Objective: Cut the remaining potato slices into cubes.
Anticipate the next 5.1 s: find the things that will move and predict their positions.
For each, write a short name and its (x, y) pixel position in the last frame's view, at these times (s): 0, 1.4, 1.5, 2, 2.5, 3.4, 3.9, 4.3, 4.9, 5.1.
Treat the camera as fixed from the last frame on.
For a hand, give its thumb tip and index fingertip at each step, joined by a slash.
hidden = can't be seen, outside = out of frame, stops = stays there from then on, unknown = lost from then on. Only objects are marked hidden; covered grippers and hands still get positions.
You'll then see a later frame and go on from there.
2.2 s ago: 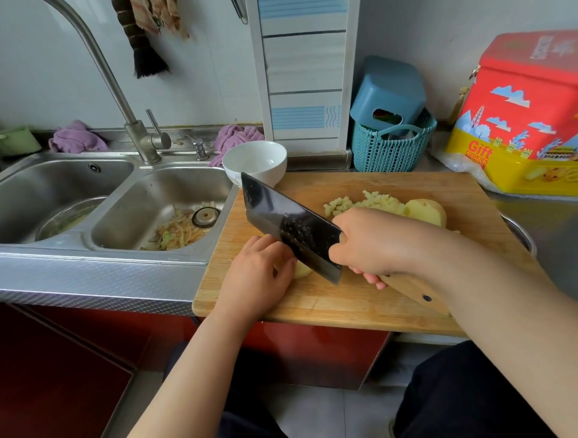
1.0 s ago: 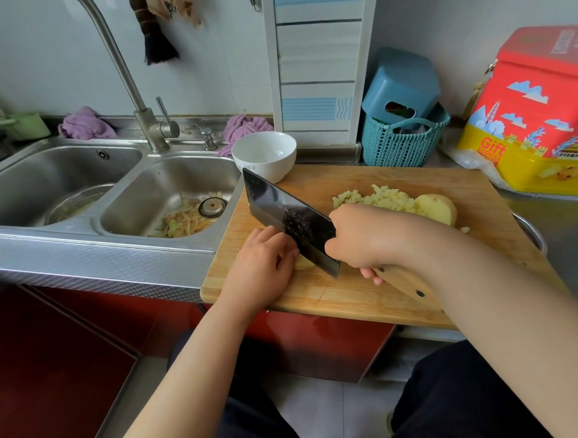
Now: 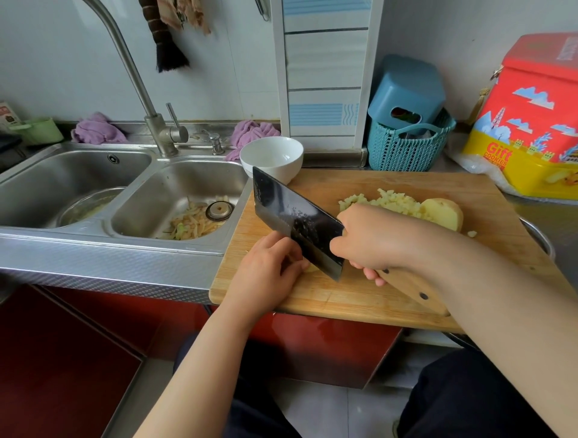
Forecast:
cleaver with wooden handle: (310, 228) (301, 230) (299, 231) (317, 220) (301, 234) (291, 240) (329, 214) (351, 192) (354, 201) (349, 211)
bunch of potato slices: (300, 265) (299, 266) (300, 267) (302, 266) (305, 261) (305, 261) (305, 261) (305, 261) (326, 251) (326, 247)
left hand: (306, 261)/(298, 260) (291, 257)/(293, 260) (291, 257)/(294, 259) (294, 256)/(296, 256) (301, 205)/(293, 223) (329, 219)/(307, 236) (274, 154)/(276, 156) (286, 271)/(325, 224) (311, 262)/(312, 242) (318, 261)/(308, 241)
right hand: (341, 239)/(347, 245) (328, 241)/(336, 248) (326, 246)/(334, 254) (336, 240)/(345, 245) (312, 229)/(330, 253) (302, 242)/(305, 246) (347, 195)/(349, 226) (376, 176)/(380, 207) (378, 186)/(379, 218) (372, 195)/(368, 220)

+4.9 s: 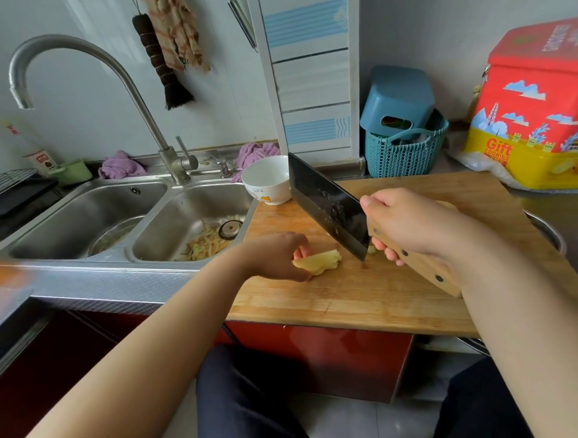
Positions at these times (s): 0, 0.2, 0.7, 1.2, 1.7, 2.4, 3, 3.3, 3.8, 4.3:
cleaver with wooden handle: (340, 212) (337, 222) (335, 227) (327, 229) (320, 224) (320, 233) (316, 225) (313, 233) (323, 221) (310, 235)
left hand: (310, 274)/(312, 253) (317, 272)/(308, 253) (324, 262)/(319, 234) (315, 261)/(311, 240) (320, 253)/(318, 251) (319, 255)/(315, 253) (317, 257)/(316, 254) (317, 257)/(315, 255) (314, 261)/(312, 258) (313, 264)/(311, 260)
right hand: (361, 196)/(365, 226) (357, 205)/(357, 229) (351, 211)/(352, 225) (342, 211)/(340, 224) (333, 228)/(340, 238) (343, 240)/(345, 239) (343, 234)/(346, 236) (336, 243)/(337, 238) (348, 235)/(347, 224) (332, 246)/(334, 240)

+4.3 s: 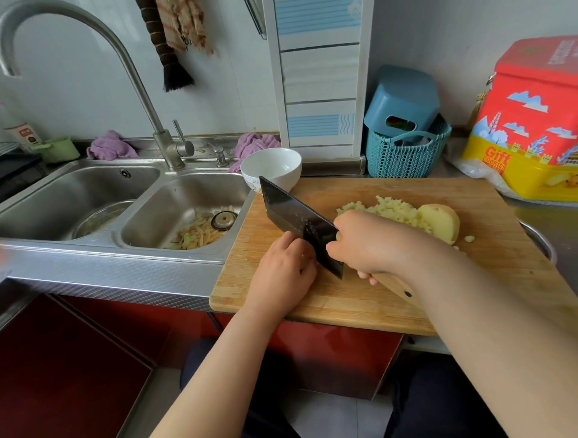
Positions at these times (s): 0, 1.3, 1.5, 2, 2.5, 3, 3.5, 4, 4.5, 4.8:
cleaver with wooden handle: (311, 229) (309, 232) (320, 227) (304, 233) (317, 230) (298, 229) (312, 229) (294, 236) (290, 240) (312, 228)
bunch of potato slices: hidden hidden (308, 263) (306, 267) (303, 266) (302, 267) (296, 269) (295, 269) (293, 271) (304, 265)
left hand: (310, 260)/(309, 255) (305, 261)/(304, 260) (305, 258)/(303, 259) (300, 261)/(299, 263) (303, 261)/(301, 263) (295, 263)/(294, 264) (293, 261)/(293, 262) (291, 264)/(288, 266) (290, 268)/(289, 268) (296, 263)/(296, 261)
right hand: (333, 242)/(334, 236) (334, 248)/(337, 240) (335, 244)/(337, 235) (325, 248)/(329, 237) (334, 241)/(343, 227) (316, 242)/(327, 244) (331, 242)/(338, 230) (319, 249)/(325, 250) (317, 255)/(319, 254) (334, 245)/(337, 224)

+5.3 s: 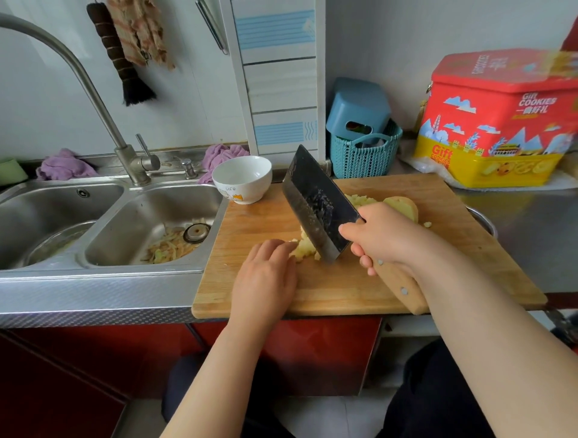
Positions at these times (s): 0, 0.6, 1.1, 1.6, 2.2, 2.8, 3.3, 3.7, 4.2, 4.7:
cleaver with wooden handle: (325, 210) (277, 244) (335, 220) (342, 203) (361, 193) (385, 191) (390, 185) (367, 201) (375, 234) (387, 234)
left hand: (291, 257)/(294, 245) (232, 233)/(241, 215) (252, 233)/(260, 218) (253, 295)/(255, 278) (267, 269)/(263, 267) (308, 218)/(331, 207) (321, 218)/(332, 206) (314, 175)/(317, 145) (372, 214)/(382, 204) (350, 202)/(351, 198)
right hand: (342, 228)/(340, 230) (298, 253)/(298, 245) (352, 229)/(359, 234) (355, 216)/(359, 223) (372, 207)/(378, 214) (397, 210)/(404, 221) (401, 207)/(414, 222) (378, 223)/(394, 211) (378, 250)/(406, 235) (393, 256)/(417, 240)

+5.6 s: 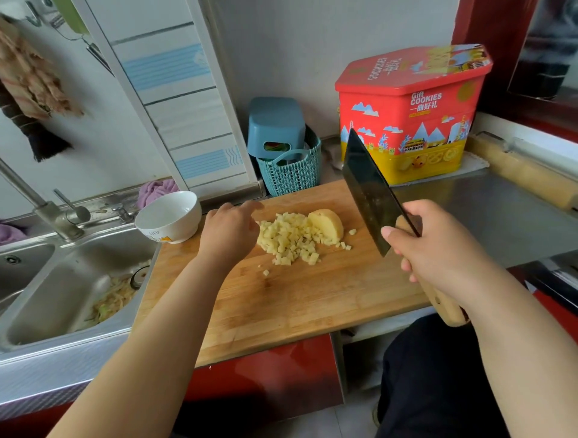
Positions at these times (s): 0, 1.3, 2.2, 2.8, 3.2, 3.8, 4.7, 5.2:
cleaver with wooden handle: (374, 199) (388, 207) (380, 208) (371, 209) (360, 211) (362, 209) (246, 232) (277, 216)
peeled potato chunk: (326, 226) (332, 212) (291, 191) (285, 193) (276, 190) (275, 201) (210, 290) (209, 304)
left hand: (250, 216)/(261, 201) (332, 217)/(340, 197) (304, 195)/(297, 170) (303, 212)/(284, 175) (300, 184)/(273, 177) (292, 197)/(275, 184) (219, 290)/(213, 284) (257, 242)/(257, 221)
right hand: (383, 226)/(394, 200) (399, 222)/(405, 205) (391, 227)/(397, 208) (379, 231)/(387, 213) (368, 238)/(377, 210) (369, 237)/(379, 209) (268, 259)/(273, 258) (294, 240)/(300, 243)

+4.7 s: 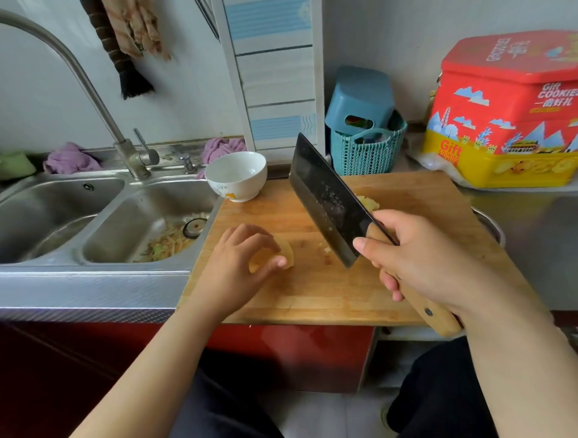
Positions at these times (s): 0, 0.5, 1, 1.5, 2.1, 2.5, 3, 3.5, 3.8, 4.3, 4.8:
cleaver with wooden handle: (336, 204) (374, 194) (362, 198) (295, 236) (311, 228) (307, 221) (298, 208) (297, 209) (301, 228) (310, 217) (297, 207)
peeled potato chunk: (273, 255) (270, 267) (270, 267) (278, 261) (297, 254) stops
left hand: (289, 256)/(279, 249) (328, 217)/(332, 196) (288, 197)/(292, 195) (287, 280)/(273, 215) (297, 244)/(291, 241) (297, 240)/(296, 238) (295, 240)/(298, 238) (294, 242)/(295, 239) stops
right hand: (352, 237)/(363, 237) (386, 223)/(395, 228) (377, 228)/(388, 235) (316, 247)/(332, 257) (339, 238)/(344, 244) (336, 234)/(346, 247) (327, 219)/(342, 236) (326, 221)/(336, 240) (326, 240)/(332, 252) (338, 234)/(341, 243) (330, 223)/(339, 242)

